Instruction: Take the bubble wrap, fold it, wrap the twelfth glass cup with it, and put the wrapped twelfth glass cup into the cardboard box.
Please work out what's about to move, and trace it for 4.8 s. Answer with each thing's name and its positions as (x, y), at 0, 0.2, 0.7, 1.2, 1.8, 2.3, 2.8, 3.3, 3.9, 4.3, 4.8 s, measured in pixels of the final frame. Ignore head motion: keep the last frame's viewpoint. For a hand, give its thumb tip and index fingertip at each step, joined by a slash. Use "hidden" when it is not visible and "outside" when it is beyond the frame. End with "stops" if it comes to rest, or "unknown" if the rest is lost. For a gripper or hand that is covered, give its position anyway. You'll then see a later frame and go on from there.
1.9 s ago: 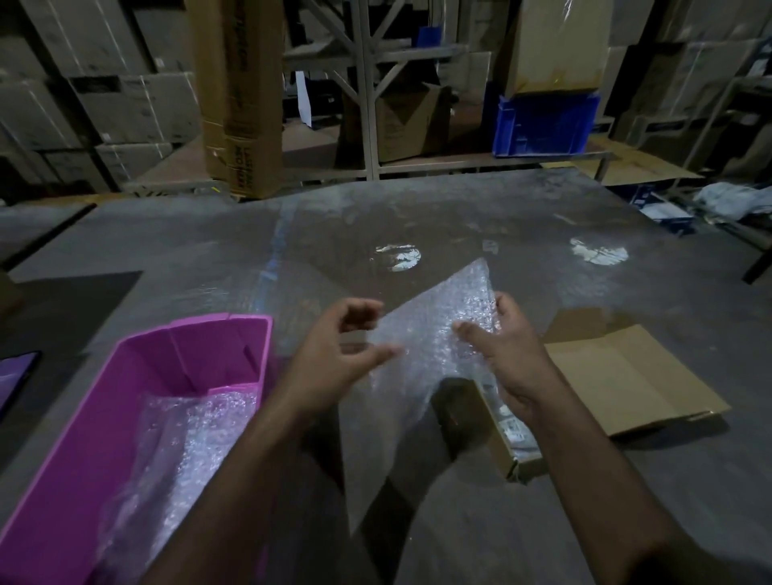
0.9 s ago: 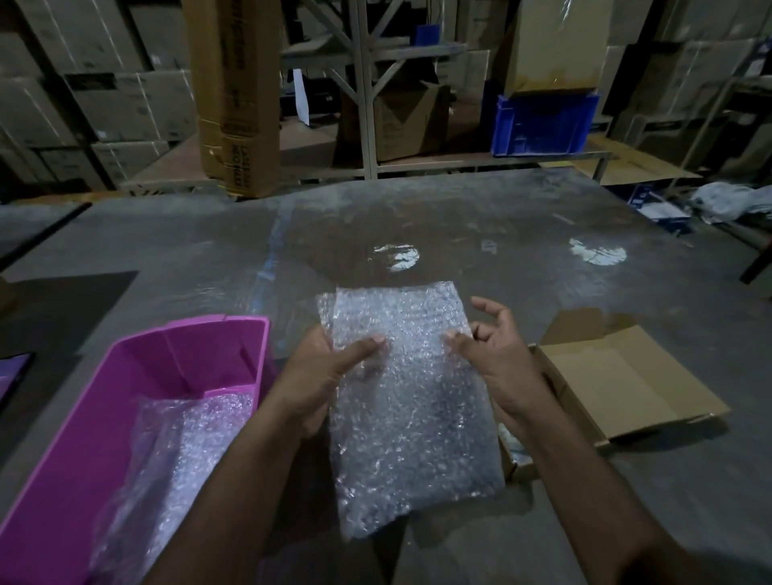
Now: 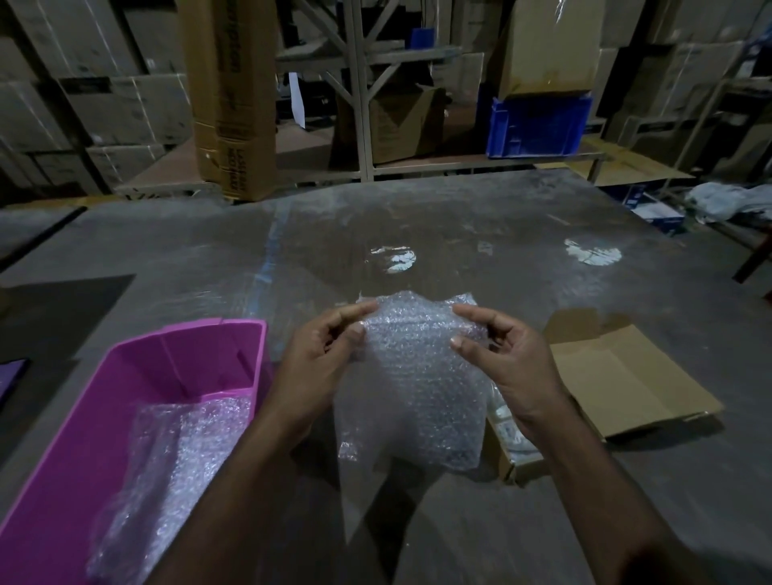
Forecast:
bubble wrap sheet: (410, 376) (407, 368) (408, 370) (404, 391) (411, 360) (406, 391) (418, 364) (415, 379) (417, 356) (418, 370) (425, 377)
left hand: (363, 328)/(377, 302) (377, 339)/(374, 316) (367, 331)/(363, 321) (371, 335)/(384, 321) (379, 350)/(377, 339) (361, 334)/(380, 331) (389, 355)/(389, 348) (367, 328)/(388, 329) (382, 348)/(381, 344) (371, 335)/(394, 321) (384, 359)/(383, 355)
right hand: (453, 343)/(455, 309) (449, 342)/(451, 316) (457, 333)/(453, 327) (444, 352)/(444, 323) (444, 344)/(442, 339) (451, 334)/(437, 325) (453, 353)/(448, 354) (465, 340)/(448, 328) (458, 349)/(450, 342) (448, 380)/(444, 334) (470, 377)/(459, 357)

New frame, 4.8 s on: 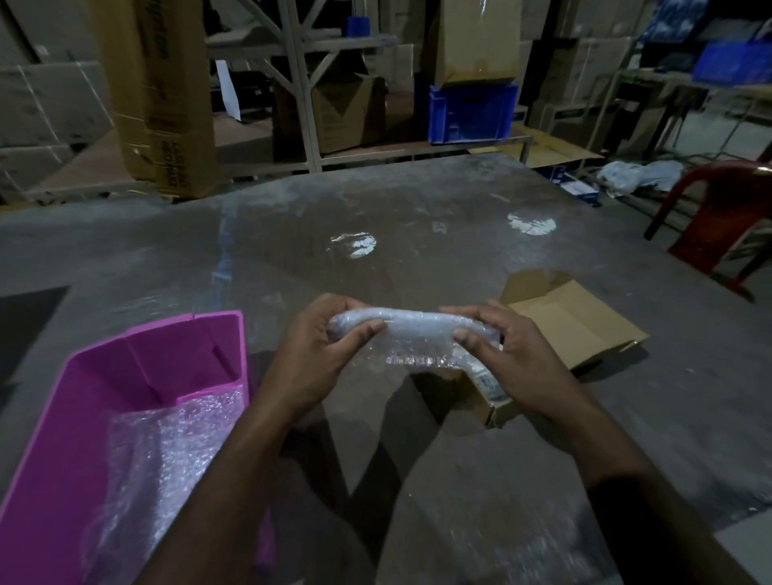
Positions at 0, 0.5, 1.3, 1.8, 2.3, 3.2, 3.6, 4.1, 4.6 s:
bubble wrap sheet: (416, 333) (424, 352) (528, 353) (524, 378) (520, 361) (514, 378) (521, 377) stops
left hand: (379, 321)/(377, 318) (395, 348)/(392, 337) (503, 363)/(493, 352) (497, 386)/(489, 370) (477, 359)/(488, 355) (487, 376)/(487, 371) (507, 382)/(495, 373) (493, 383)/(480, 372) (489, 387)/(478, 374)
right hand: (456, 327)/(443, 313) (464, 360)/(460, 342) (565, 346)/(551, 337) (554, 366)/(538, 358) (555, 364)/(542, 361) (544, 361)/(533, 363) (542, 363)/(534, 366) (547, 369)/(541, 362) (549, 370)/(534, 367)

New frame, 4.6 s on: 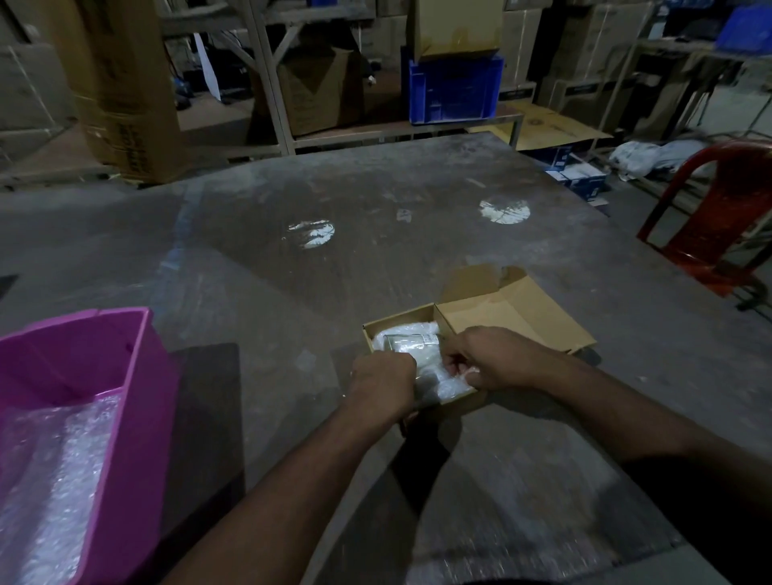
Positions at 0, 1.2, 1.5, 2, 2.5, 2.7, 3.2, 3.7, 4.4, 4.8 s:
left hand: (409, 394)/(402, 378) (397, 389)/(393, 378) (398, 390)/(393, 376) (405, 395)/(396, 377) (402, 396)/(400, 384) (404, 396)/(400, 386) (403, 369)/(411, 357) (402, 369)/(406, 363) (421, 400)/(416, 358) (409, 398)/(413, 372)
right hand: (471, 377)/(454, 374) (464, 389)/(446, 362) (457, 388)/(442, 361) (464, 371)/(453, 369) (462, 386)/(459, 383) (467, 390)/(463, 385) (457, 367)/(424, 358) (452, 370)/(431, 368) (475, 379)/(447, 355) (463, 381)/(448, 342)

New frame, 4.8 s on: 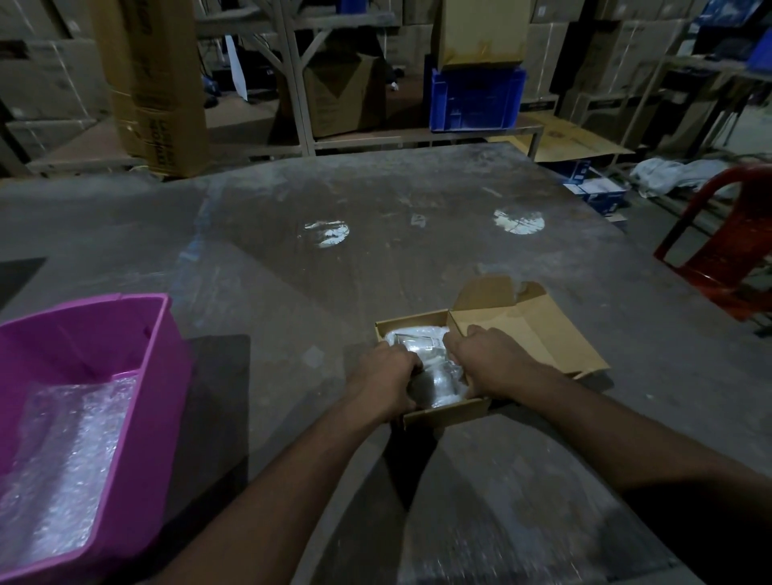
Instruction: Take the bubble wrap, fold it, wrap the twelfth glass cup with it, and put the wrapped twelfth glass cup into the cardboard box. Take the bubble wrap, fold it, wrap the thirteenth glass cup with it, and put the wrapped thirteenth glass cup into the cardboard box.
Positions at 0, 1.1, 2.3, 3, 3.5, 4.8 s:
bubble wrap sheet: (65, 468) (65, 468) (75, 458) (8, 439) (191, 361) (209, 372)
bubble wrap sheet: hidden hidden (62, 477) outside (155, 360) (46, 354)
left hand: (413, 399)/(418, 373) (285, 322)/(282, 319) (44, 452)/(39, 411) outside (150, 328)/(134, 296) (5, 339)/(29, 341)
right hand: (467, 385)/(454, 347) (323, 352)/(314, 350) (93, 488)/(106, 485) (61, 371)/(66, 376) (260, 292)/(254, 297) (260, 320)/(244, 320)

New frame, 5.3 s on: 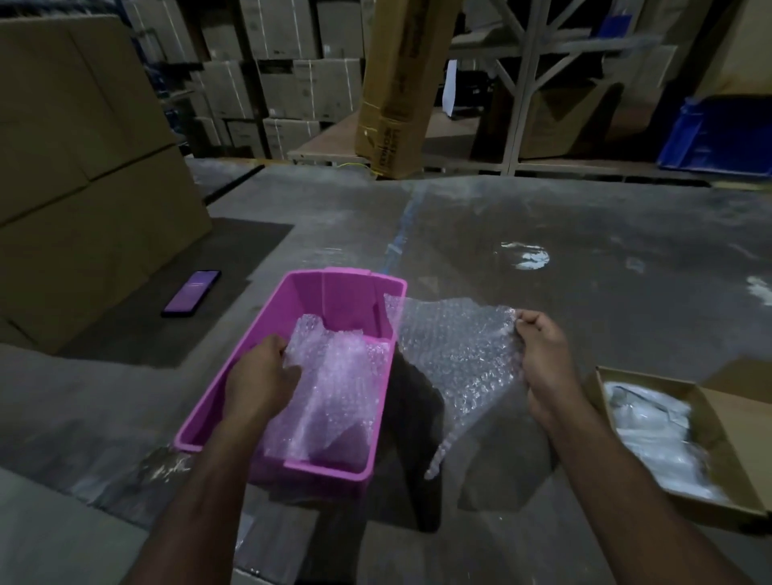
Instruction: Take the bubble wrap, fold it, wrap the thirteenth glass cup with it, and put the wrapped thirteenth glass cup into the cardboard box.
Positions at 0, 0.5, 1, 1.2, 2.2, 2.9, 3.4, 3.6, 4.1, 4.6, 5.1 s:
bubble wrap sheet: (461, 362) (481, 393) (544, 359) (539, 392) (543, 459) (562, 463) (563, 454) (565, 457) (579, 440) (591, 435) (617, 436)
bubble wrap sheet: (328, 386) (318, 400) stops
left hand: (296, 364)/(284, 359) (416, 345)/(402, 317) (518, 320)/(506, 344) (511, 348)/(487, 317) (522, 376)/(522, 349) (540, 371)/(534, 373) (542, 371)/(556, 354) (548, 382)/(551, 362) (537, 347)/(554, 329) (561, 361)/(562, 367) (599, 392)/(600, 369)
right hand: (518, 322)/(509, 320) (512, 318)/(515, 305) (604, 356)/(603, 324) (599, 368)/(588, 360) (582, 400)/(585, 380) (621, 394)/(617, 399) (614, 403)/(610, 377) (606, 398)/(609, 387) (626, 375)/(613, 354) (631, 382)/(628, 388) (643, 406)/(643, 392)

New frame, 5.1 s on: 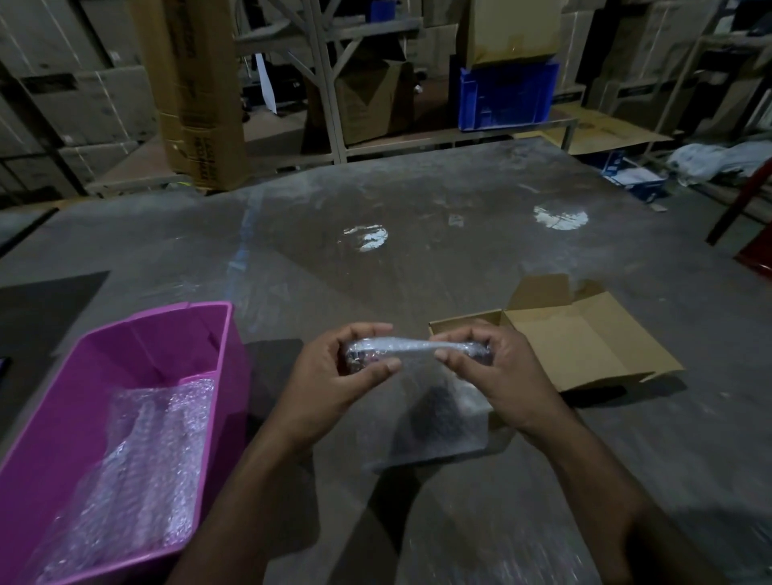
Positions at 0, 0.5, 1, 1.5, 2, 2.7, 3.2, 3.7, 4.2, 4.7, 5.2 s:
bubble wrap sheet: (420, 388) (435, 374) (464, 353) (482, 341) (488, 337) (488, 325) (491, 332) (481, 320) (475, 319) (471, 333) (455, 366)
left hand: (392, 357)/(393, 334) (386, 320)/(403, 300) (430, 312)/(425, 304) (467, 329)/(457, 317) (456, 302)/(460, 283) (461, 309)/(451, 267) (462, 304)/(448, 299) (464, 322)/(443, 314) (448, 310)/(442, 296) (448, 314)/(441, 304) (445, 332)/(444, 336)
right hand: (436, 353)/(434, 341) (457, 348)/(450, 326) (493, 310)/(477, 295) (503, 310)/(497, 317) (506, 322)/(499, 302) (510, 323)/(501, 309) (514, 321)/(496, 292) (517, 310)/(501, 302) (506, 326)/(502, 330) (498, 351)/(487, 331) (461, 383)/(455, 364)

